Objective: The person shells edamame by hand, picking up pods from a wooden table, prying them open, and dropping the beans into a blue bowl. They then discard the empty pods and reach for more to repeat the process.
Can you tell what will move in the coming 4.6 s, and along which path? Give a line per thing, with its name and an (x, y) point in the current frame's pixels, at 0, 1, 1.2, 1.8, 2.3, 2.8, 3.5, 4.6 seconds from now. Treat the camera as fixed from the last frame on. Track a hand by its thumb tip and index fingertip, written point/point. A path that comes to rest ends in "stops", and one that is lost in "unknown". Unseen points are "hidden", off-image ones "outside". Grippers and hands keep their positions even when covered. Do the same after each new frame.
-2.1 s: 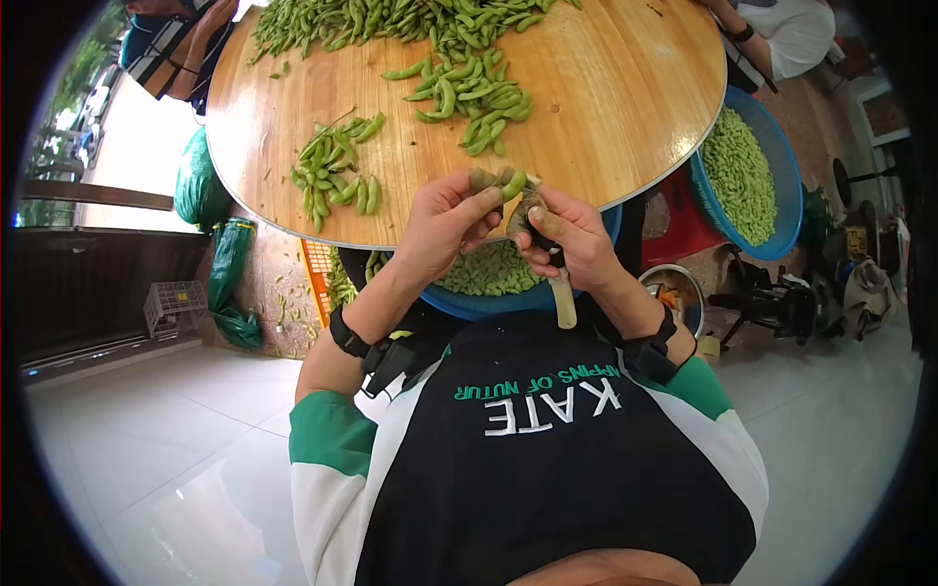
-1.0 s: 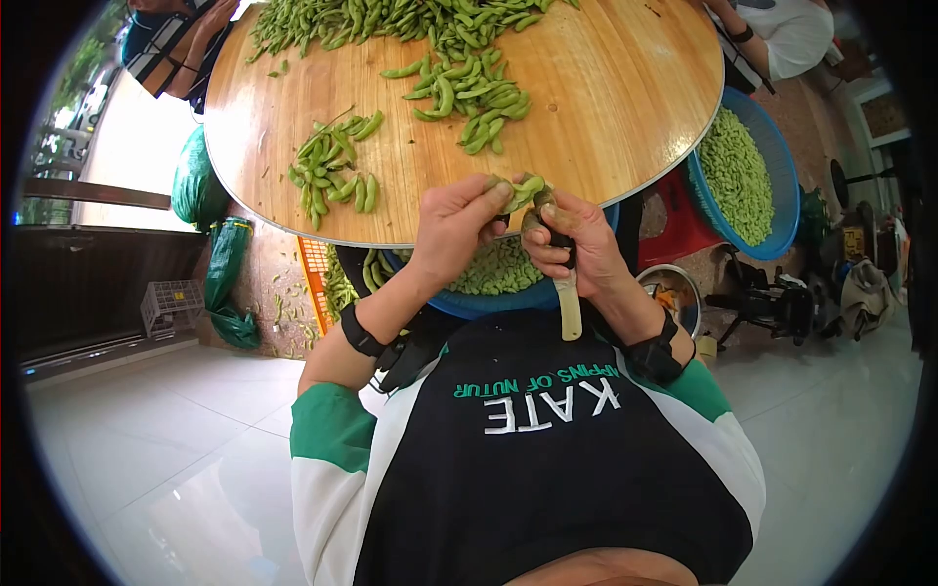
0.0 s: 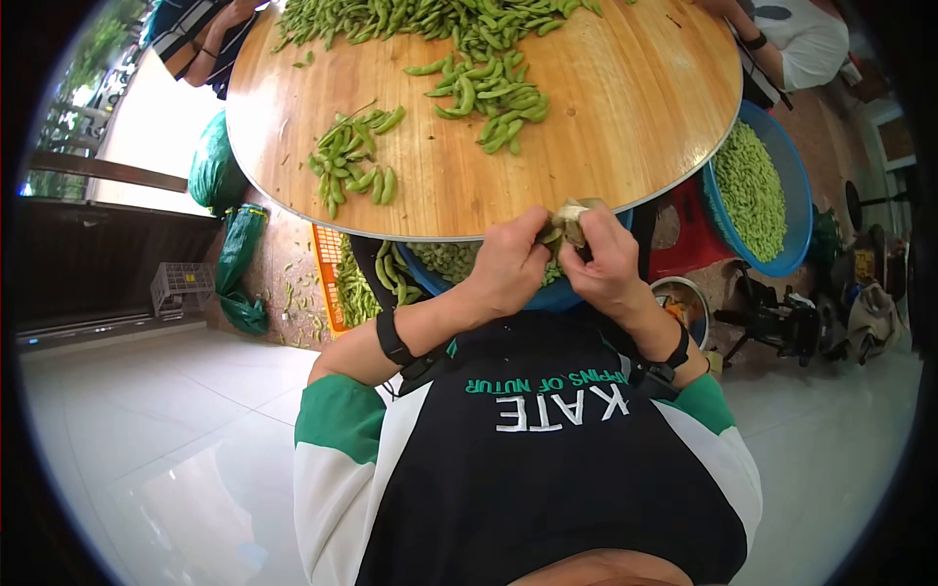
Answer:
small knife with pale handle: (582, 252) (588, 274) (564, 279) (563, 278) (575, 281) (581, 282) (585, 249) (587, 286)
green edamame pod: hidden (439, 123) (448, 140) (529, 192) (541, 190) (546, 197) (440, 129) hidden
left hand: (539, 243)/(538, 234) (426, 130)/(426, 115) (443, 150)/(444, 146) (513, 188)/(514, 183) (531, 196)/(533, 189) (533, 196)/(538, 191) (428, 139)/(431, 126) (446, 100)/(452, 87)
right hand: (567, 238)/(572, 220) (551, 231)/(544, 219) (531, 220)/(513, 211) (541, 215)/(520, 204) (551, 218)/(532, 202) (558, 221)/(544, 213) (553, 249)/(553, 222) (557, 241)/(538, 213)

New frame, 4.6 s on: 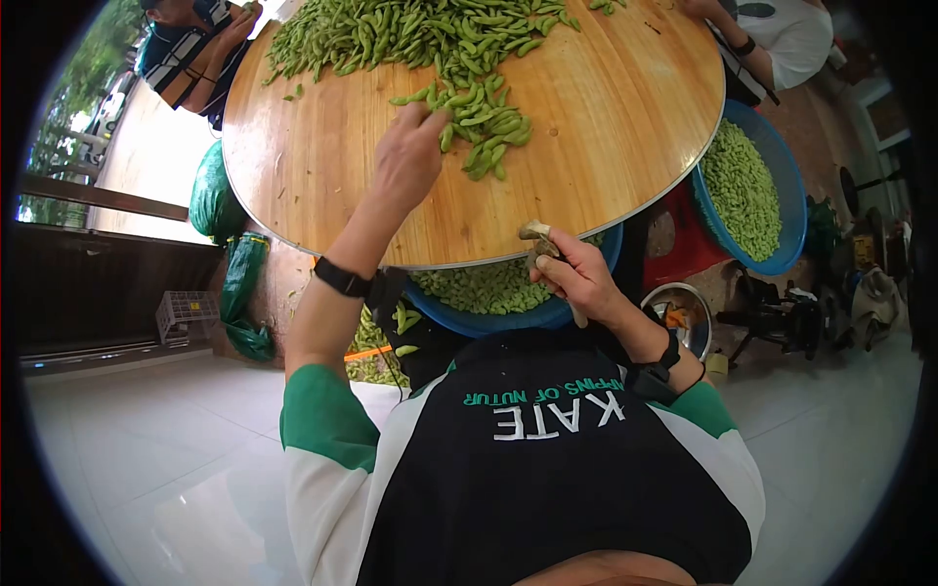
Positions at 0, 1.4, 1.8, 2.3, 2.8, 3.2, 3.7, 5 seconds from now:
small knife with pale handle: (575, 305) (561, 306) (557, 311) (572, 306) (551, 263) (557, 264) (563, 265) (561, 307)
green edamame pod: hidden (522, 210) (522, 211) (536, 230) (531, 261) (517, 257) (497, 251) (344, 175)
green edamame pod: hidden (422, 151) (422, 151) (422, 151) (422, 151) (422, 151) (422, 151) (518, 221)
left hand: (429, 130)/(435, 117) (504, 222)/(513, 217) (508, 232)/(504, 223) (522, 254)/(514, 257) (522, 266)/(519, 267) (518, 277)/(522, 275) (473, 258)/(474, 247) (505, 234)/(510, 229)
right hand: (543, 262)/(524, 236) (542, 226)/(517, 212) (540, 228)/(522, 226) (536, 244)/(535, 223) (542, 255)/(542, 240) (533, 289)/(535, 269) (541, 261)/(544, 246) (538, 242)/(510, 224)

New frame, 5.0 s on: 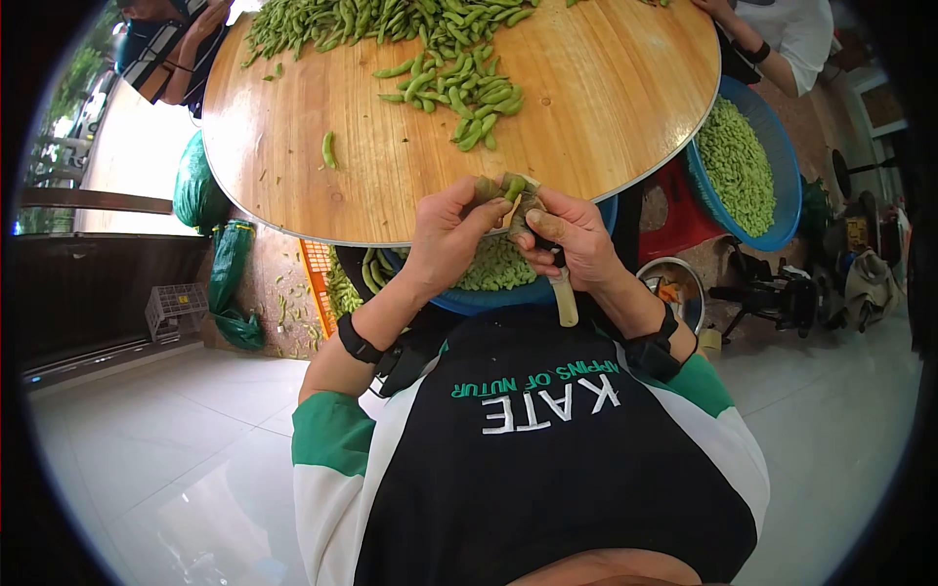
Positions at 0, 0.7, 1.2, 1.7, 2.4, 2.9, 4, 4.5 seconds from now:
small knife with pale handle: (560, 281) (567, 292) (569, 279) (554, 220) (575, 281) (539, 278) (576, 270) (563, 271)
green edamame pod: (513, 190) (525, 187) (533, 196) (525, 228) (411, 184) (348, 163) stops
green edamame pod: hidden hidden hidden hidden (387, 106) (485, 182) hidden (320, 192)
left hand: (499, 205)/(504, 200) (505, 208)/(504, 203) (515, 208)/(505, 209) (514, 243)/(508, 240) (377, 111)/(375, 103) (473, 195)/(475, 195) (363, 178)/(364, 162) (406, 123)/(402, 119)
right hand: (534, 213)/(503, 195) (550, 198)/(518, 181) (533, 211)/(534, 178) (538, 216)/(539, 195) (525, 240)/(522, 228) (505, 204)/(479, 192) (554, 217)/(537, 196) (542, 208)/(522, 191)

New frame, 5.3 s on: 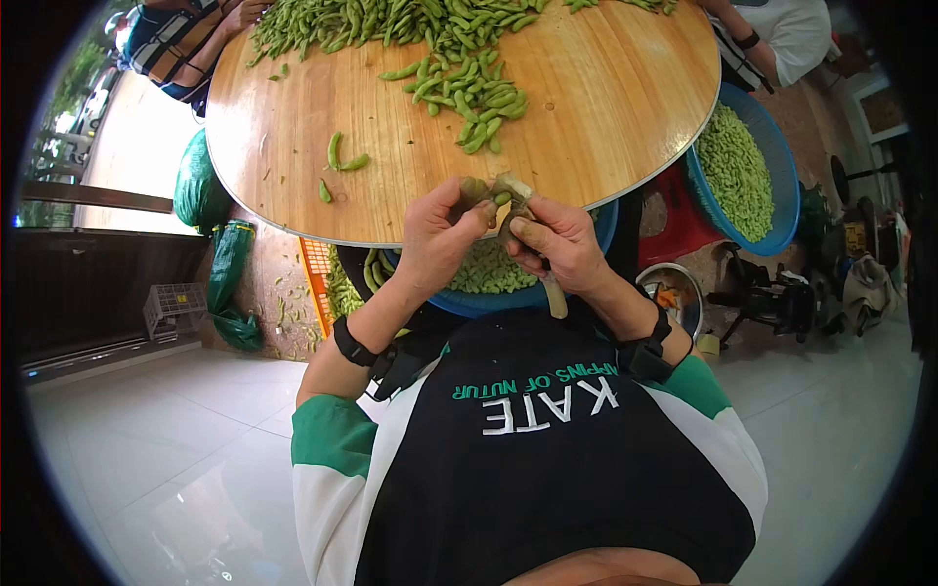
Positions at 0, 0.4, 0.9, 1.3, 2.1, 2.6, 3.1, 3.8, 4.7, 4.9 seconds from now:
small knife with pale handle: (550, 283) (555, 283) (561, 283) (563, 285) (567, 290) (567, 285) (558, 241) (573, 277) (551, 270) (555, 273)
green edamame pod: (501, 198) (508, 217) (513, 202) (507, 209) (513, 217) (510, 222) (522, 220) hidden (377, 159) (377, 159)
left hand: (489, 203)/(492, 200) (495, 202)/(503, 205) (504, 215)/(503, 194) (496, 213)/(496, 193) (507, 225)/(509, 221) (500, 218)/(503, 215) (507, 227)/(510, 225) (423, 101)/(412, 100) (497, 181)/(503, 168) (500, 193)/(506, 178)
right hand: (518, 223)/(494, 207) (522, 233)/(512, 205) (524, 224)/(509, 199) (515, 240)/(514, 212) (538, 234)/(512, 233) (523, 242)/(500, 218) (530, 233)/(523, 206) (538, 234)/(526, 213) (532, 191)/(510, 192) (530, 200)/(506, 196)

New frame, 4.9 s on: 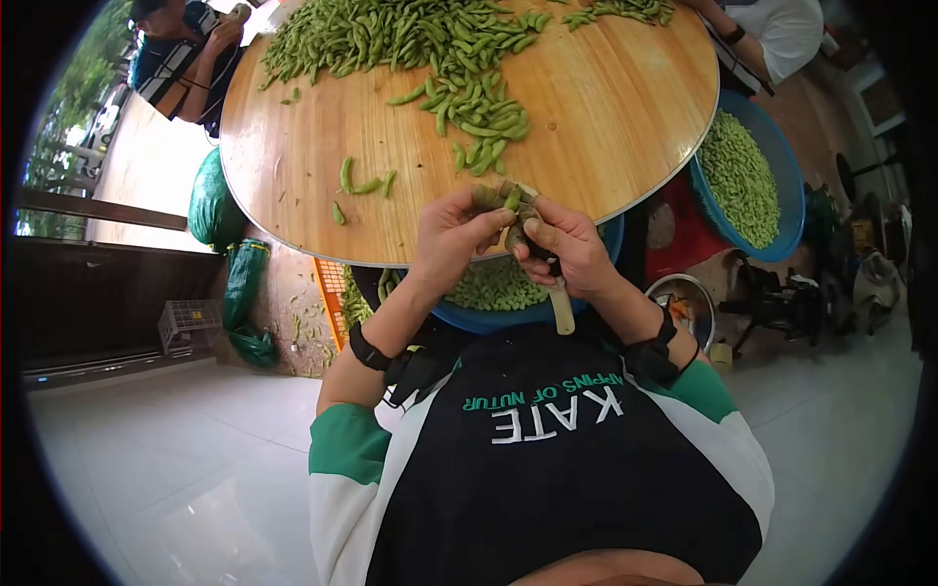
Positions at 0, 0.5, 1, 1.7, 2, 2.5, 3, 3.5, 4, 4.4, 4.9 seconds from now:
small knife with pale handle: (558, 290) (562, 288) (577, 304) (571, 303) (582, 311) (600, 309) (602, 304) (578, 297) (559, 285) (562, 293) (566, 292)
green edamame pod: (511, 198) (516, 213) (527, 218) (528, 209) (522, 226) (542, 235) (544, 239) (461, 207) (392, 183) stops
green edamame pod: hidden hidden hidden hidden hidden hidden hidden (459, 154) (513, 191) (518, 197) (518, 212)
left hand: (505, 215)/(510, 200) (498, 220)/(502, 207) (513, 237)/(502, 223) (517, 209)/(526, 211) (513, 229)/(521, 223) (535, 243)/(547, 240) (533, 249)/(545, 231) (446, 169)/(437, 165) (493, 198)/(500, 189) (503, 212)/(510, 203) (494, 216)/(512, 207)
right hand: (533, 221)/(511, 218) (531, 229)/(505, 215) (546, 225)/(524, 222) (543, 228)/(523, 227) (535, 247)/(521, 245) (558, 252)/(540, 243) (563, 250)/(542, 238) (542, 240)/(521, 227) (529, 212)/(507, 210) (542, 220)/(516, 218) (541, 225)/(516, 221)

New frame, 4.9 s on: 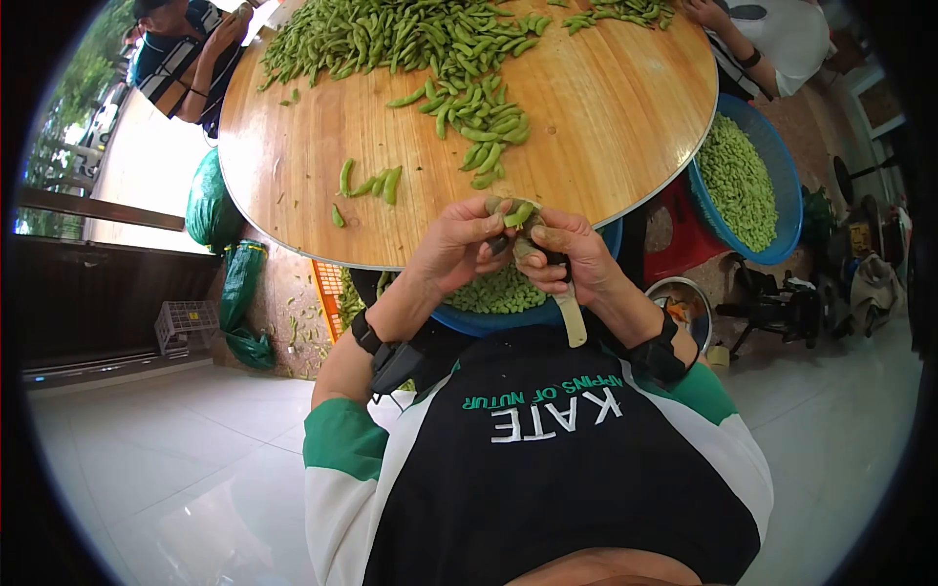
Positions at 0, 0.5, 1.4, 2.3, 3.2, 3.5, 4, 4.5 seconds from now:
small knife with pale handle: (566, 296) (558, 304) (543, 243) (577, 294) (561, 290) (558, 295) (550, 256) (556, 245)
green edamame pod: (519, 215) (516, 209) (515, 255) (360, 232) stops
green edamame pod: hidden hidden hidden hidden (505, 210) (507, 211) (513, 237) (516, 231)
left hand: (494, 219)/(513, 211) (503, 229)/(498, 208) (515, 267)/(505, 262) (453, 158)/(443, 154) (494, 222)/(499, 222) (498, 224)/(502, 221) (491, 224)/(498, 223) (496, 235)/(495, 233)
right hand: (542, 229)/(516, 225) (534, 214)/(519, 218) (532, 241)/(525, 221) (542, 239)/(527, 230) (526, 227)/(508, 231) (529, 229)/(512, 237) (520, 252)/(505, 218) (527, 245)/(521, 227)

